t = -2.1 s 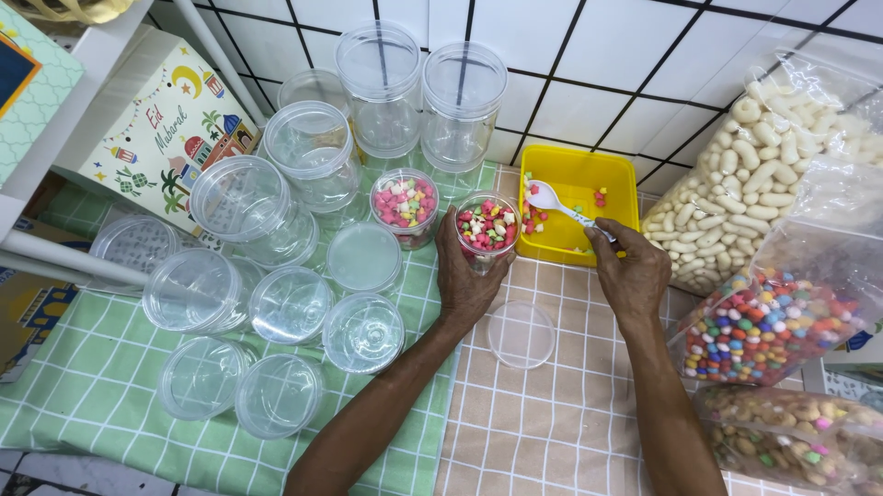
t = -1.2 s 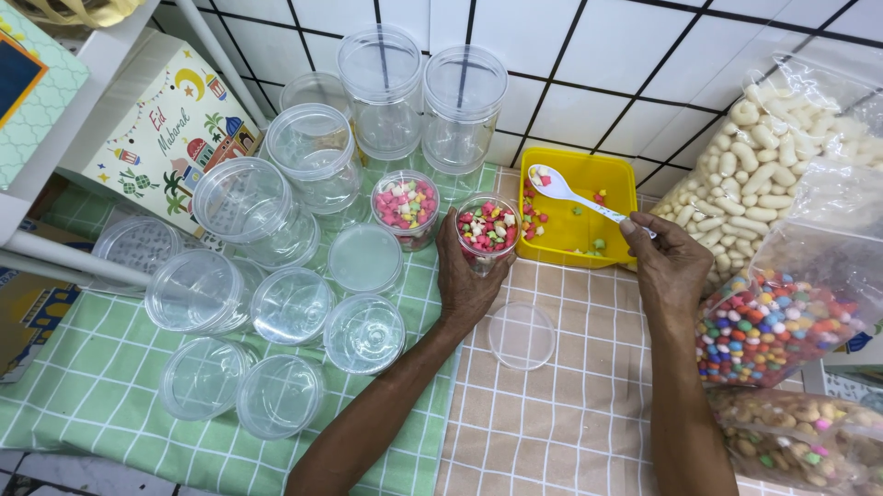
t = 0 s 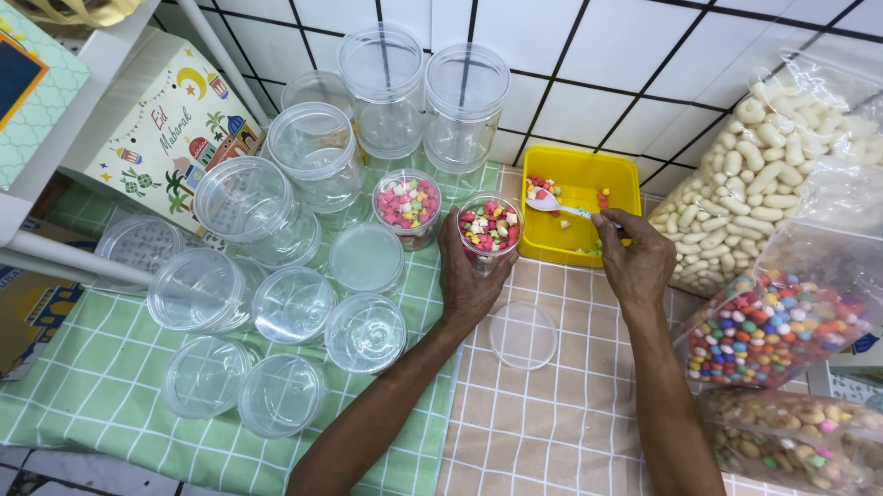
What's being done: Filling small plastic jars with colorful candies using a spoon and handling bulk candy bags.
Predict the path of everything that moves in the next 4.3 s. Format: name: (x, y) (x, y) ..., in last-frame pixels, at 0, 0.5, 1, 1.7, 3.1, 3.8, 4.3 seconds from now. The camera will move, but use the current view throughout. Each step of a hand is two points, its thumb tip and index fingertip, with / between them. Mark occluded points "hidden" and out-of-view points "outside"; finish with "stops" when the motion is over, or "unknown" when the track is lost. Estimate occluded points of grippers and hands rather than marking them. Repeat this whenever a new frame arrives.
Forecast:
white plastic spoon: (567, 209) (577, 211) (583, 221) (586, 201) (565, 215) (589, 213) (570, 202)
right hand: (601, 215)/(606, 210) (616, 215)/(622, 216) (624, 217)/(630, 218) (622, 215)/(630, 209) (603, 215)/(607, 217) (619, 215)/(621, 215) (597, 213)/(604, 205)

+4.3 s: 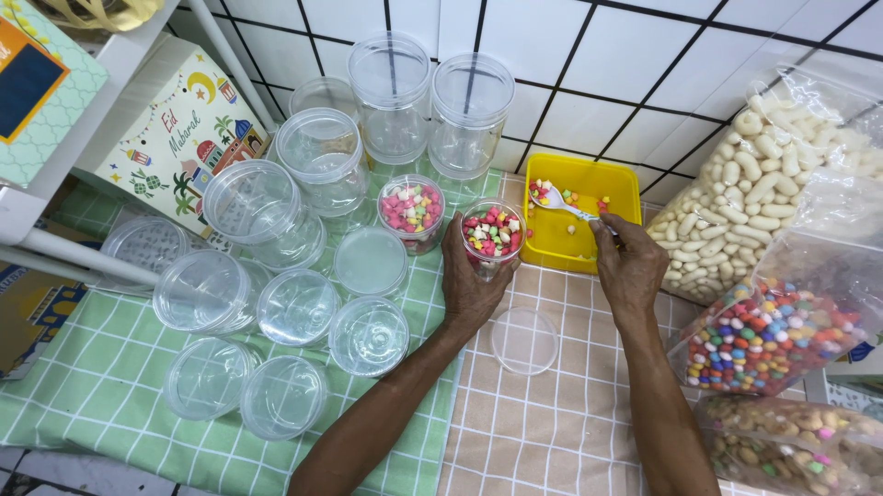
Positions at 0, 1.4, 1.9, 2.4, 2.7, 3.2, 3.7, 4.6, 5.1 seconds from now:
white plastic spoon: (571, 209) (626, 231) (613, 221) (599, 215) (602, 218) (593, 249) (570, 215) (584, 205) (562, 226)
right hand: (598, 221)/(604, 213) (650, 235)/(653, 235) (614, 240)/(608, 232) (614, 238)/(609, 231) (617, 240)/(614, 233) (631, 233)/(635, 234) (598, 206)/(605, 211) (613, 214)/(625, 209) (603, 250)/(613, 237)

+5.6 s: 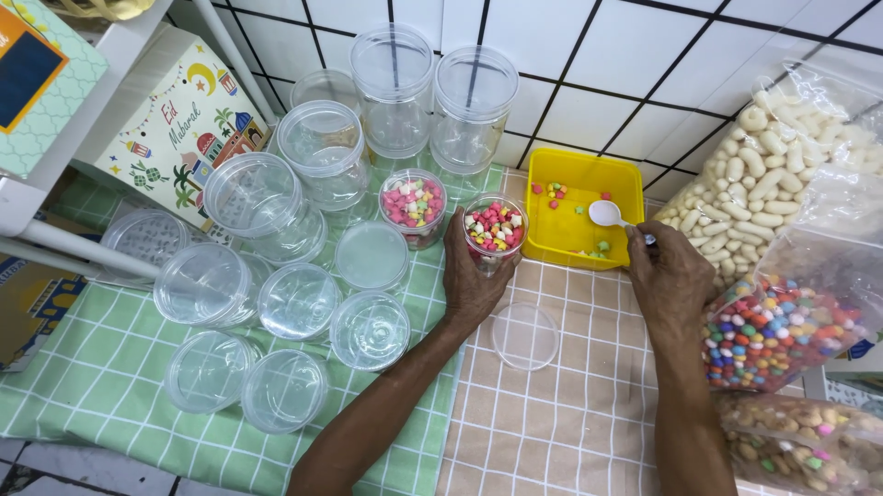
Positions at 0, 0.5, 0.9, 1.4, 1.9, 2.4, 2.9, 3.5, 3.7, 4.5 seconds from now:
white plastic spoon: (620, 222) (591, 232) (586, 215) (574, 220) (577, 199) (582, 196) (593, 196) (587, 211) (554, 222) (629, 212)
right hand: (634, 228)/(639, 226) (632, 219)/(639, 225) (626, 199)/(631, 208) (611, 205)/(616, 216) (602, 194)/(611, 194) (608, 204)/(619, 199) (622, 209)/(634, 204) (626, 232)/(639, 221) (591, 255)/(595, 247) (643, 240)/(630, 238)

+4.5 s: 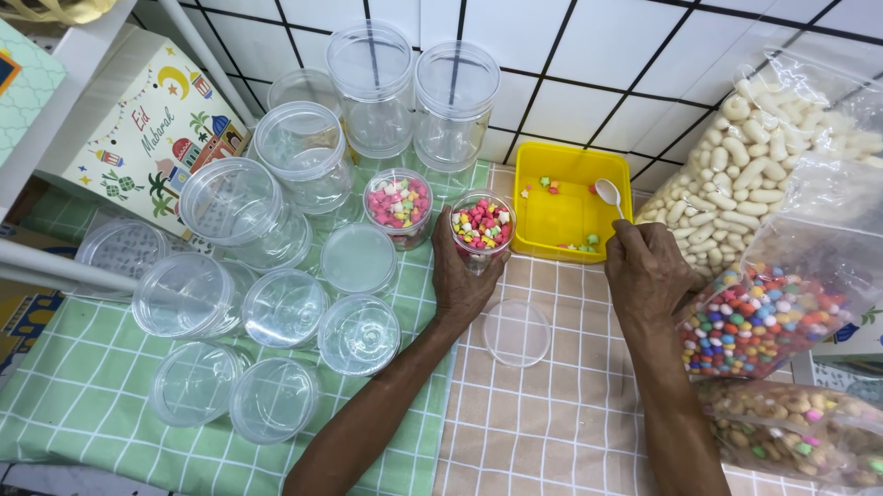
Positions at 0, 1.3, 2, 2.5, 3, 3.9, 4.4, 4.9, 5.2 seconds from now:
white plastic spoon: (615, 204) (573, 222) (610, 250) (595, 239) (616, 242) (568, 222) (587, 226) (612, 232) (581, 209)
right hand: (629, 232)/(617, 230) (617, 209)/(619, 216) (645, 248)/(636, 240) (633, 239)/(629, 229) (643, 245)/(639, 240) (608, 224)/(607, 218) (632, 225)/(635, 217) (654, 230)/(657, 225) (632, 217)/(629, 208)

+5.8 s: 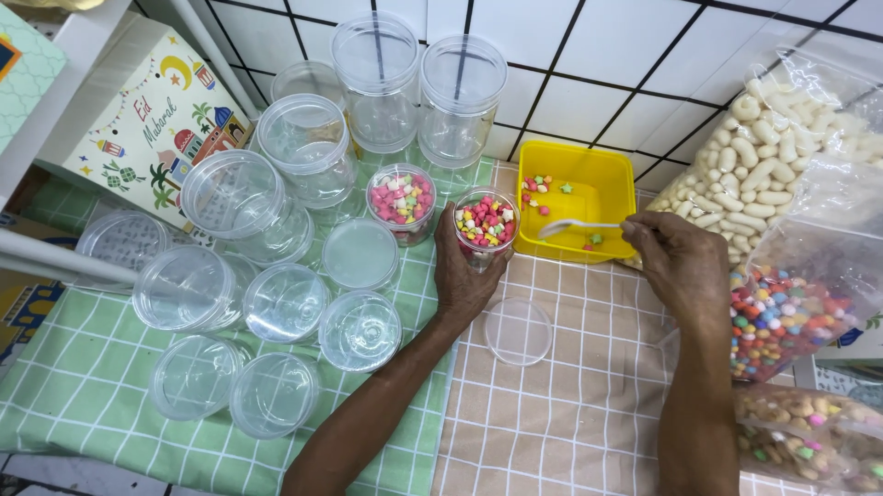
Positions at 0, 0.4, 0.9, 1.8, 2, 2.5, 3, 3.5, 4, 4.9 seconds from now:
white plastic spoon: (584, 225) (575, 234) (564, 220) (567, 199) (569, 196) (573, 190) (583, 189) (619, 207) (577, 200) (575, 191)
right hand: (627, 222)/(624, 217) (625, 220)/(623, 213) (598, 223)/(599, 217) (603, 208)/(601, 202) (601, 208)/(599, 196) (604, 207)/(605, 192) (621, 206)/(628, 188) (649, 225)/(648, 212) (600, 221)/(598, 206) (607, 212)/(612, 195)

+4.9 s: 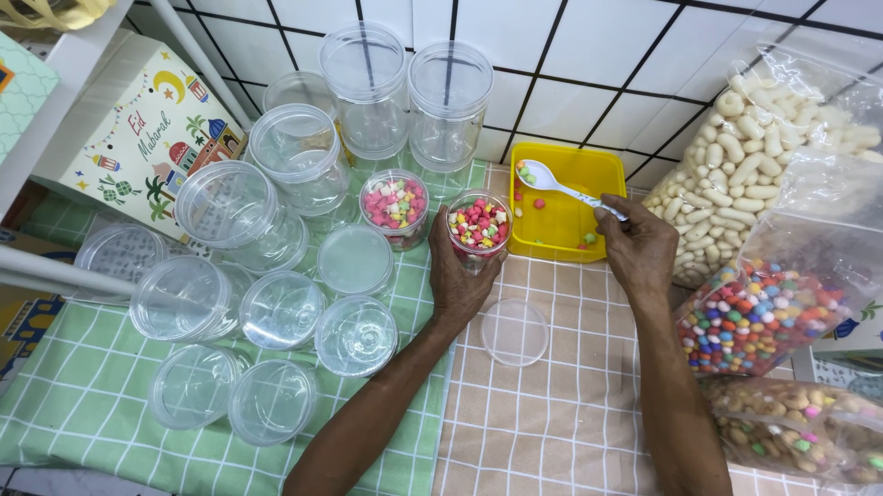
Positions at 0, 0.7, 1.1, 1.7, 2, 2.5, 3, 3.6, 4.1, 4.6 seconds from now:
white plastic spoon: (567, 190) (594, 213) (558, 235) (558, 197) (564, 193) (573, 197) (558, 196) (559, 218) (559, 198) (561, 196)
right hand: (599, 210)/(604, 194) (618, 230)/(617, 216) (609, 236)/(604, 227) (592, 202)/(592, 196) (602, 206)/(601, 192) (603, 207)/(600, 197) (586, 213)/(586, 198) (594, 221)/(597, 213) (591, 207)/(593, 195) (591, 204)/(593, 193)

